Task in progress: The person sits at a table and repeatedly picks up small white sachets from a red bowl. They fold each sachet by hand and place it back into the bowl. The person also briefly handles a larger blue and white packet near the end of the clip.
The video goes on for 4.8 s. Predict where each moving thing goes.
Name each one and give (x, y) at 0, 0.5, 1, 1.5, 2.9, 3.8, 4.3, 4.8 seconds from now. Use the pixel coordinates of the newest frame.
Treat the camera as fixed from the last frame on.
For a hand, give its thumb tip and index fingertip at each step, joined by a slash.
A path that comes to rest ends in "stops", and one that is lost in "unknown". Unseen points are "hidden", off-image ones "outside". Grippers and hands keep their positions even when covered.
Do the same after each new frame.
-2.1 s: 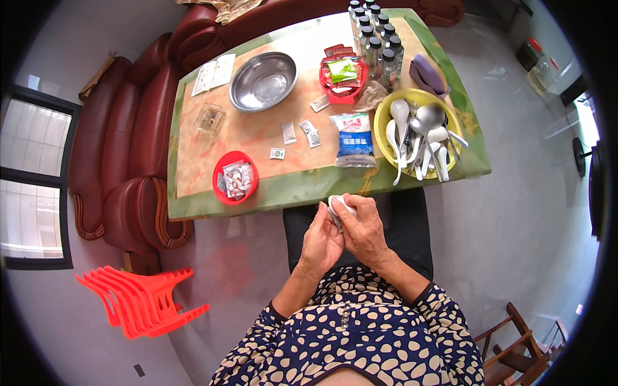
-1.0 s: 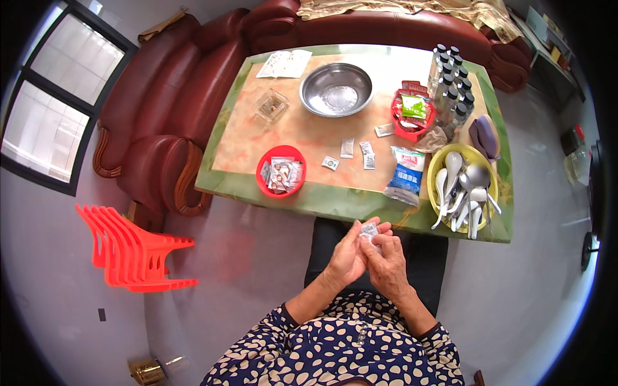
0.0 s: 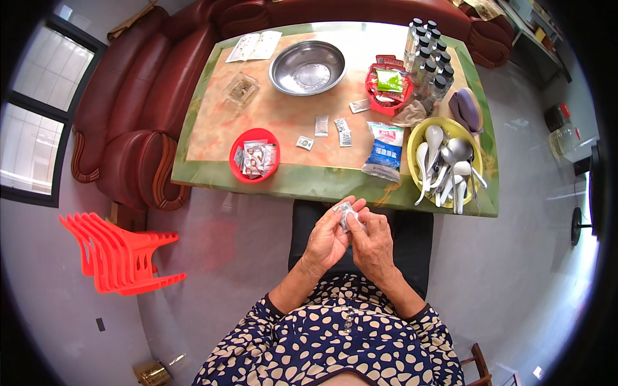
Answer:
folded white tissue: (351, 216) (350, 207) (351, 215) (361, 205) (358, 220) (344, 241) (361, 217) (361, 214)
left hand: (338, 207)/(352, 197) (346, 218)/(352, 208) (350, 226)/(356, 208) (351, 231)/(356, 207) (341, 218)/(352, 210) (337, 220)/(347, 213) (338, 223)/(349, 215) (342, 224)/(351, 214)
right hand: (357, 235)/(351, 214) (358, 227)/(351, 208) (359, 234)/(351, 216) (366, 225)/(363, 204) (362, 238)/(357, 222) (353, 255)/(341, 242) (364, 236)/(359, 217) (363, 235)/(361, 214)

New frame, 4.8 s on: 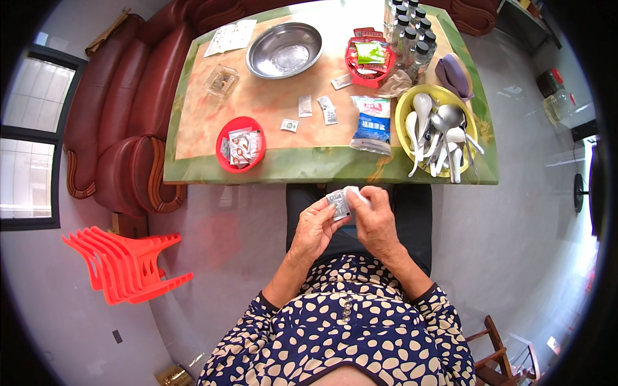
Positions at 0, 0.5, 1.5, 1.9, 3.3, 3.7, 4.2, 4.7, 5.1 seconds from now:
small square white sachet: (338, 204) (337, 204) (243, 140) hidden hidden hidden hidden hidden hidden
small square white sachet with green logo: (289, 125) (289, 125) (289, 125) (289, 125) (350, 199) (354, 196) (345, 197) (350, 198) (344, 189)
folded white tissue: (351, 192) (340, 199) (343, 222) (346, 218) (355, 188) (355, 196) (346, 200) (353, 183) (347, 187)
left hand: (333, 205)/(342, 193) (331, 204)/(340, 194) (238, 141)/(231, 140) (290, 133)/(284, 121) (346, 191)/(358, 184) (344, 191)/(359, 188) (337, 190)/(348, 185) (343, 191)/(353, 185) (339, 188)/(347, 176)
right hand: (357, 213)/(352, 192) (349, 222)/(339, 203) (351, 231)/(343, 225) (356, 229)/(347, 221) (358, 207)/(355, 190) (352, 215)/(347, 201) (352, 213)/(346, 200) (356, 199)/(354, 182) (352, 204)/(346, 190)

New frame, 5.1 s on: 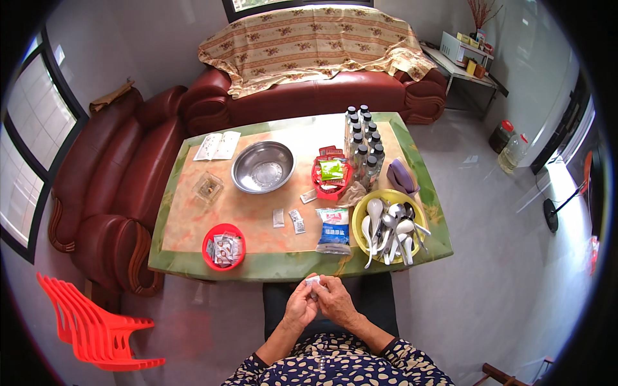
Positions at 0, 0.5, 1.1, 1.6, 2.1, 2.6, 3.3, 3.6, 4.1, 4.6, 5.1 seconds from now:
folded white tissue: (315, 281) (315, 274) (315, 273) (315, 272) (315, 283) (307, 285) (309, 283) (309, 278) (312, 292) (304, 298) (317, 286)
left hand: (309, 283)/(315, 274) (304, 281)/(316, 274) (302, 277)/(315, 270) (301, 277)/(314, 269) (293, 274)/(310, 265) stops
right hand: (320, 294)/(314, 283) (316, 290)/(313, 275) (314, 294)/(309, 279) (318, 286)/(314, 271) (321, 295)/(314, 281) (313, 297)/(306, 285) (310, 300)/(306, 283) (311, 296)/(308, 279) (316, 305)/(309, 291) (312, 311)/(303, 298) (323, 299)/(315, 286)

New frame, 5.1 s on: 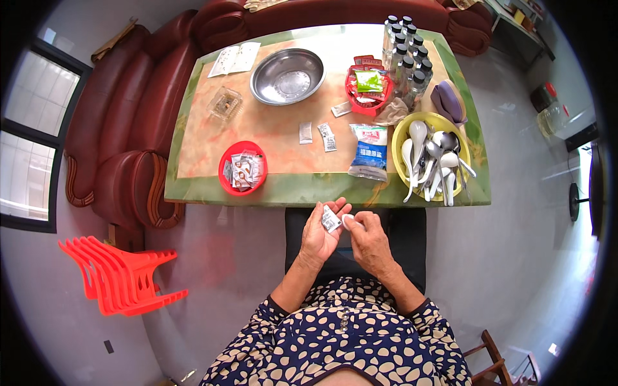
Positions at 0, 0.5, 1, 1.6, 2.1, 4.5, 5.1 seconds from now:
small square white sachet with green logo: (330, 219) (336, 218) (344, 212) (337, 212) (338, 207) (326, 223) (244, 168)
folded white tissue: (347, 219) (353, 211) (350, 210) (342, 202) (340, 221) (329, 214) (334, 235)
left hand: (317, 202)/(334, 202) (321, 201)/(341, 193) (325, 206)/(337, 197) (328, 210)/(344, 201) (332, 209)/(341, 200) (315, 202)/(344, 198) (252, 174)/(241, 165)
right hand: (352, 235)/(345, 219) (355, 221)/(352, 208) (351, 222)/(348, 211) (343, 225)/(342, 204) (347, 235)/(343, 217) (337, 235)/(327, 219) (344, 243)/(335, 232)

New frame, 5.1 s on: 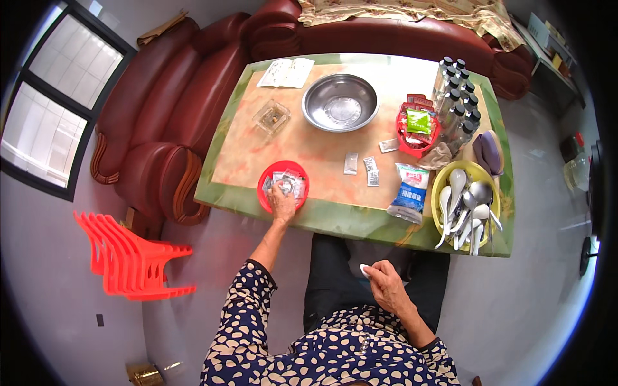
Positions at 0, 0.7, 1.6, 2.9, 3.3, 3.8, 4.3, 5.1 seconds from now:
long white sachet: (351, 163) (351, 163) (383, 236) (380, 253) stops
folded white tissue: (365, 270) (381, 257) (375, 243) (383, 258) (384, 265) (389, 263) (388, 257) (375, 264)
left hand: (291, 193)/(281, 182) (352, 173)/(337, 167) (379, 247)/(384, 237) (371, 247)/(380, 236) (365, 240)/(372, 227) stops
right hand: (372, 278)/(366, 268) (385, 266)/(381, 255) (380, 256)/(378, 240) (390, 274)/(386, 257) (387, 277)/(385, 259) (393, 271)/(391, 257) (390, 270)/(390, 255) (380, 279)/(375, 263)

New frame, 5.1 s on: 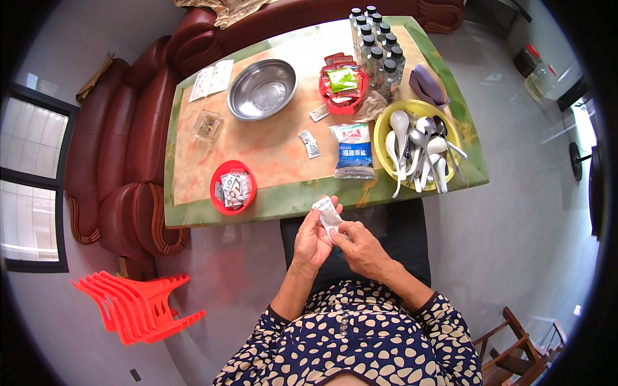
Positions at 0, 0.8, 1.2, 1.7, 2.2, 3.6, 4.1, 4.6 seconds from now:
long white sachet: (327, 215) (324, 229) (327, 226) (327, 228) (327, 227) (323, 227) (331, 232) (335, 234)
folded white tissue: (333, 233) (324, 213) (330, 206) (331, 210) (325, 207) (325, 252) (336, 222) (333, 206)
left hand: (315, 210)/(326, 197) (309, 210)/(333, 199) (317, 209)/(335, 198) (315, 209)/(333, 197) (311, 208)/(338, 198) (306, 210)/(327, 199) (330, 226)/(337, 214) (337, 233)/(341, 219)
right hand: (344, 246)/(332, 231) (331, 232)/(324, 214) (334, 229)/(331, 208) (337, 235)/(330, 215) (331, 230)/(325, 209) (338, 263)/(324, 252) (343, 233)/(338, 226) (342, 217)/(339, 209)

